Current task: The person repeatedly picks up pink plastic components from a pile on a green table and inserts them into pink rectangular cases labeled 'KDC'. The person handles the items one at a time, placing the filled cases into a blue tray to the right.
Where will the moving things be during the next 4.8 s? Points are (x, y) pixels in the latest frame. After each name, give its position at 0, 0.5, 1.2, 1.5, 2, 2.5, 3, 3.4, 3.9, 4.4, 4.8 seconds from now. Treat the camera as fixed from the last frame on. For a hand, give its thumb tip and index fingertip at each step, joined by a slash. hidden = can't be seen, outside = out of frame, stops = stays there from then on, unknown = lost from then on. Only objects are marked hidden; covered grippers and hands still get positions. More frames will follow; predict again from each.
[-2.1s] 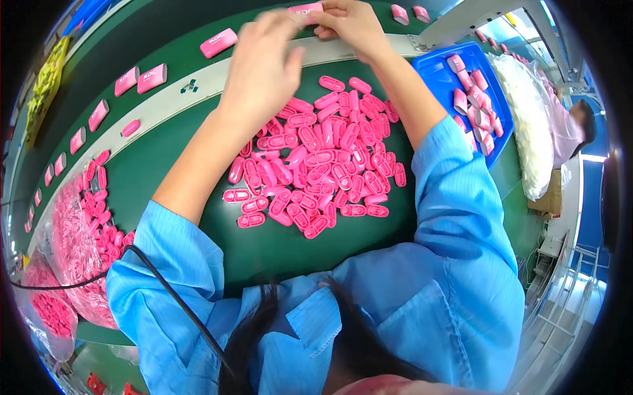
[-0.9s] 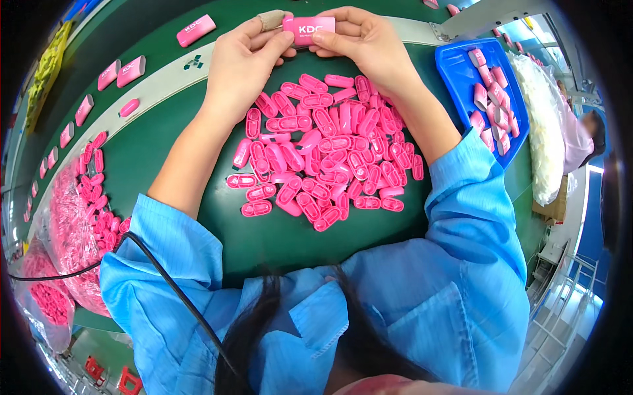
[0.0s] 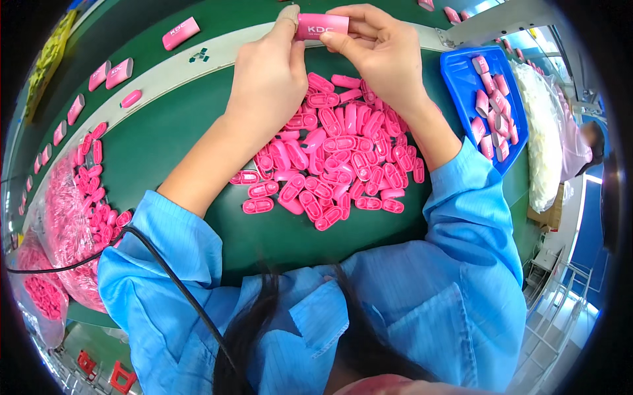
pink KDC case: (322, 27) (305, 1) stops
pink KDC case: hidden hidden (406, 2) (341, 22) (350, 23) (335, 25) outside outside stops
pink oval end cap: hidden (315, 80) (316, 51) (301, 29) (288, 19) (301, 23) hidden hidden hidden hidden hidden
pink oval end cap: hidden hidden (346, 77) (346, 77) (346, 77) (346, 77) (346, 77) (349, 74) (313, 28) (303, 14) (308, 21)
left hand: (302, 48)/(294, 21) (318, 77)/(317, 61) (314, 62)/(313, 43) (300, 31)/(297, 21) (291, 23)/(293, 14) (311, 31)/(302, 10) (315, 33)/outside (334, 73)/(336, 59) (312, 30)/(311, 22) (300, 26)/(296, 12) (315, 34)/(301, 15)
right hand: (324, 38)/(324, 19) outside outside (333, 23)/(322, 15) (334, 29)/(330, 17) (333, 32)/(330, 17) outside outside/(413, 1) (343, 21)/(331, 22) (339, 24)/(332, 15) (340, 32)/(336, 19)

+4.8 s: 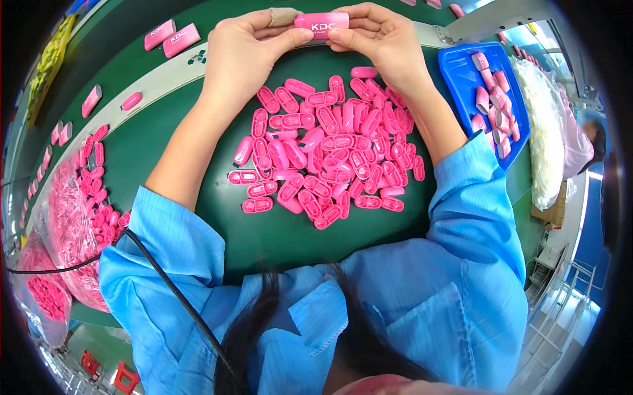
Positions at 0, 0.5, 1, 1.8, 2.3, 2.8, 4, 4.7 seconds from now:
pink KDC case: (325, 26) (322, 28) (266, 3) stops
pink KDC case: hidden hidden hidden (322, 23) (326, 24) (323, 25) (202, 14) (202, 14)
pink oval end cap: hidden hidden (293, 88) (297, 46) (299, 22) hidden hidden hidden
pink oval end cap: hidden hidden hidden (304, 77) (304, 77) (304, 77) (294, 18) hidden
left hand: (309, 36)/(295, 17) (311, 55)/(296, 18) (295, 87)/(298, 64) (313, 46)/(309, 36) (303, 27)/(299, 20) (304, 46)/(294, 18) (296, 26)/(296, 19) (298, 46)/(301, 20)
right hand: (334, 32)/(330, 19) (328, 34)/(333, 17) outside (327, 25)/(322, 14) (331, 30)/(325, 17) (325, 34)/(322, 16) (326, 26)/(317, 16) (324, 29)/(321, 14)

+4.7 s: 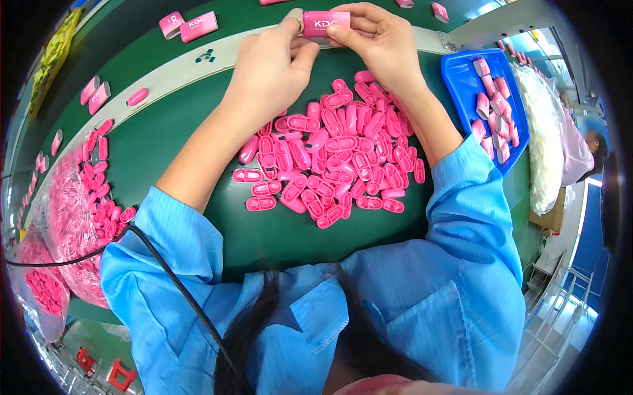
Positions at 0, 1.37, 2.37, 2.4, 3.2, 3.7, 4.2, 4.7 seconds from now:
pink KDC case: (326, 24) (247, 14) stops
pink KDC case: hidden (329, 27) (324, 16) (319, 11) outside stops
pink KDC case: hidden (407, 3) (407, 3) (407, 3) (393, 6) (328, 23) (328, 27) (321, 22)
pink oval end cap: hidden hidden hidden hidden (312, 43) (302, 20) (303, 24) (297, 24)
left hand: (307, 46)/(311, 21) (307, 28)/(302, 16) (309, 48)/(294, 2) (310, 48)/outside (314, 51)/(319, 27) (306, 26)/(302, 13) (304, 32)/(299, 14) (298, 39)/(299, 10)
right hand: (332, 31)/(330, 16) (336, 33)/(329, 21) (328, 24)/(329, 8) (324, 21)/(326, 6) outside (335, 27)/(330, 15) (335, 34)/(328, 20) (333, 29)/(328, 13)

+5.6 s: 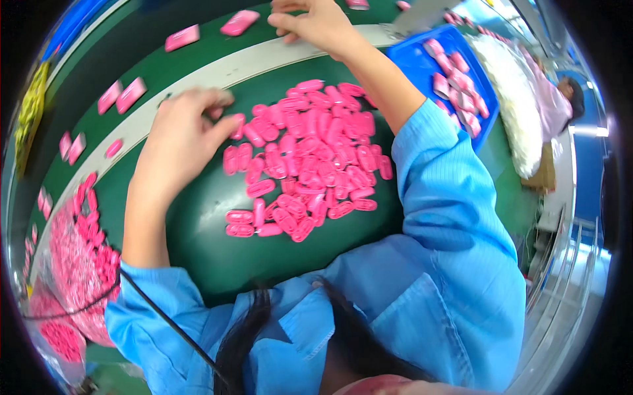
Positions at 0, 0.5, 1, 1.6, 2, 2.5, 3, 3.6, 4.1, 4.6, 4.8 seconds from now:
pink KDC case: hidden (438, 57) (290, 41) (272, 49) (265, 37) (202, 35) stops
pink KDC case: hidden hidden hidden hidden hidden (307, 2) (271, 45) (271, 49) (255, 46) (162, 61) (162, 61)
pink oval end cap: (237, 125) (258, 103) (254, 46) (252, 48) hidden hidden hidden hidden hidden hidden hidden
pink oval end cap: hidden hidden (271, 96) (271, 96) (271, 96) (275, 90) (243, 48) (250, 49) hidden hidden hidden
pink oval end cap: hidden hidden (240, 137) (240, 137) (240, 137) (240, 137) (240, 137) (240, 137) (240, 137) (242, 132) (241, 89)
left hand: (227, 121)/(228, 101) (248, 100)/(254, 86) (257, 49)/(257, 40) (255, 54)/(249, 42) (247, 65)/(239, 35) (274, 94)/(275, 75) (250, 52)/(247, 38) (244, 57)/(245, 39) (245, 64)/(233, 34) (237, 137)/(242, 116) (247, 97)/(251, 72)
right hand: (272, 21)/(275, 7) (436, 58)/(435, 43) (293, 41)/(285, 32) (279, 51)/(276, 36) (271, 36)/(272, 26) outside (282, 44)/(277, 33) (280, 54)/(274, 38) (263, 46)/(261, 31) outside (335, 3)/outside

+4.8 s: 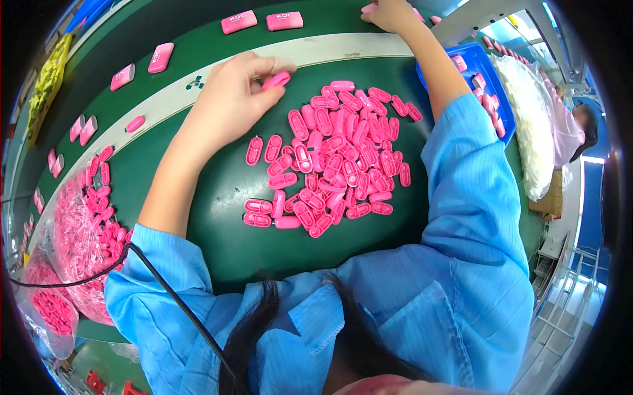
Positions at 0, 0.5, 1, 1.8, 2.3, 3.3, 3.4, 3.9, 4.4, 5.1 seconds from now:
pink KDC case: (370, 10) (308, 43) (303, 46) (278, 11) stops
pink KDC case: (459, 63) (459, 63) (459, 63) (459, 63) (451, 60) (304, 29) (307, 32) (307, 36) (308, 35) (244, 32)
pink oval end cap: (276, 81) (285, 42) (282, 47) hidden hidden hidden hidden hidden hidden hidden
left hand: (278, 90)/(284, 67) (290, 50)/(287, 34) (290, 57)/(283, 38) (302, 221)/(295, 129) (317, 189)/(320, 111) (280, 43)/(280, 32) (280, 42)/(275, 30) (286, 43)/(276, 29) (288, 44)/(279, 32) (298, 85)/(302, 72)
right hand: (366, 10)/(375, 7) (313, 45)/(306, 39) (310, 47)/(308, 37) (352, 12)/(356, 7) (451, 55)/(456, 58) (304, 33)/(301, 23) (311, 37)/(306, 28) (310, 42)/(306, 31) (311, 42)/(307, 30) (299, 5)/(304, 4)

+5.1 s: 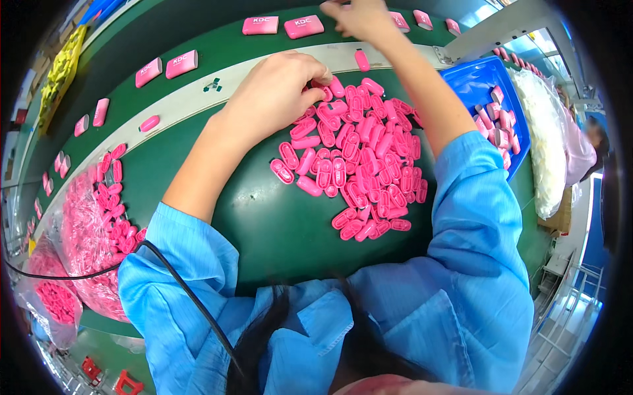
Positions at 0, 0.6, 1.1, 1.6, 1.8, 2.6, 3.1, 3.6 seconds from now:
pink KDC case: (399, 21) (338, 41) (335, 44) (326, 41) (307, 17) (296, 18) stops
pink oval end cap: (323, 91) (307, 40) (308, 40) hidden hidden hidden hidden hidden
pink oval end cap: hidden (285, 108) (285, 108) (285, 108) (285, 108) (299, 47) (303, 44) hidden
left hand: (320, 93)/(325, 79) (311, 46)/(308, 30) (310, 48)/(301, 25) (309, 62)/(299, 39) (281, 55)/(277, 15) (302, 49)/(300, 32) (306, 55)/(302, 38) (310, 72)/(288, 36)
right hand: (324, 9)/(329, 7) (342, 39)/(336, 35) (338, 47)/(334, 35) (329, 43)/(327, 31) (313, 15)/(314, 14) (328, 46)/(321, 35) (330, 51)/(320, 36) (322, 48)/(319, 30)

